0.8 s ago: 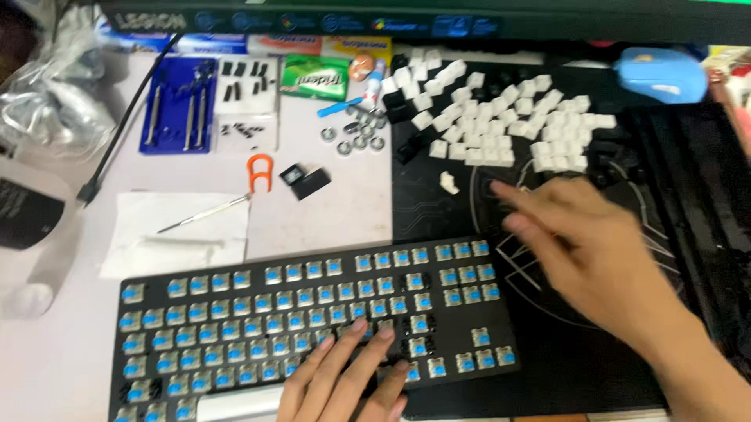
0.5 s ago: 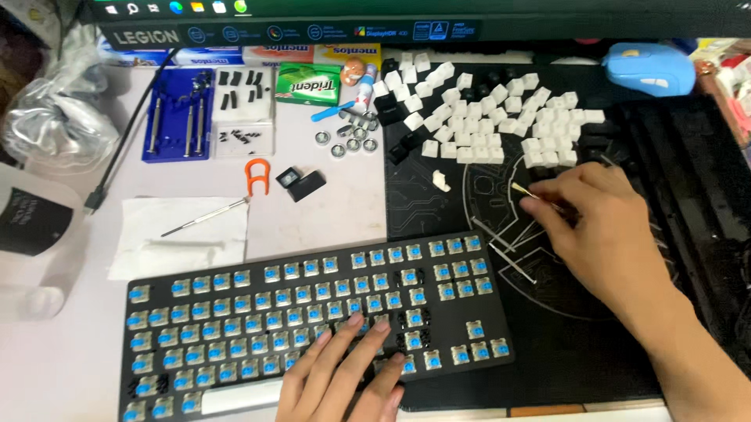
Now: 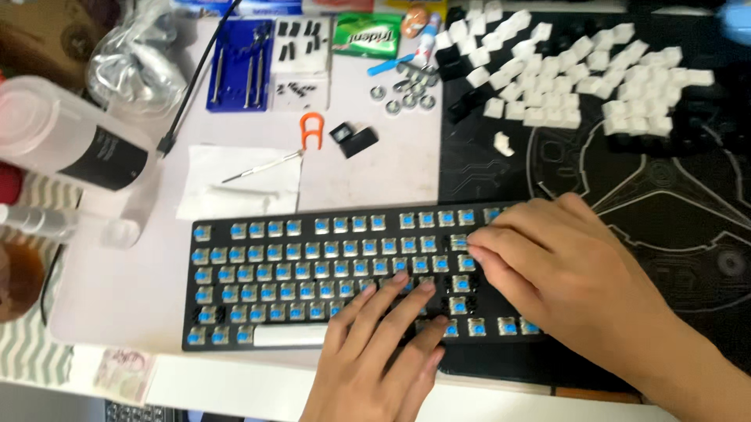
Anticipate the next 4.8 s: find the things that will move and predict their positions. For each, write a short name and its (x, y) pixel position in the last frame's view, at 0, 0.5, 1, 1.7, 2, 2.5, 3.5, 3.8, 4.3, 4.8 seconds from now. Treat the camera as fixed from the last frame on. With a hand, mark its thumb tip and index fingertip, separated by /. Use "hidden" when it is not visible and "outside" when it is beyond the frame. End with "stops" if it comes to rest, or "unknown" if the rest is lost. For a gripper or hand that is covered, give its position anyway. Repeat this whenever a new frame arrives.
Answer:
thin swab-like applicator stick: (569, 185) (521, 206) (467, 231) (591, 165) (604, 171) (594, 175) (602, 174) stops
wide black keycap: (359, 142) (359, 142) (359, 142) (357, 140) (406, 149) (453, 239) (459, 260) stops
left hand: (438, 348)/(446, 326) (441, 352)/(445, 328) (440, 358)/(446, 333) (376, 153)/(362, 110) (429, 166)/(422, 143) (482, 263)/(486, 233) (338, 364)/(339, 329) (344, 362)/(340, 335) stops
right hand: (479, 254)/(477, 242) (471, 252)/(476, 249) (483, 236)/(477, 229) (590, 178)/(591, 164) (621, 172)/(622, 160) (598, 192)/(600, 179) (513, 291)/(472, 256) (491, 307)/(466, 257) (479, 364)/(485, 244) (473, 339)/(464, 250)

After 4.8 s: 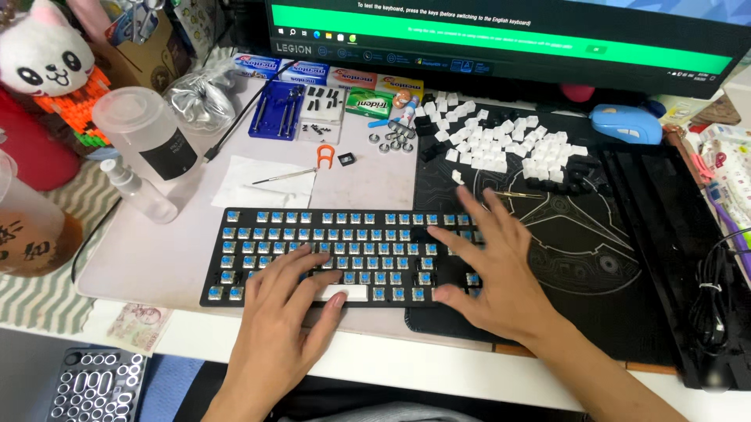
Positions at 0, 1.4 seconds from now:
right hand: (434, 293)/(429, 231) (422, 249)/(432, 235)

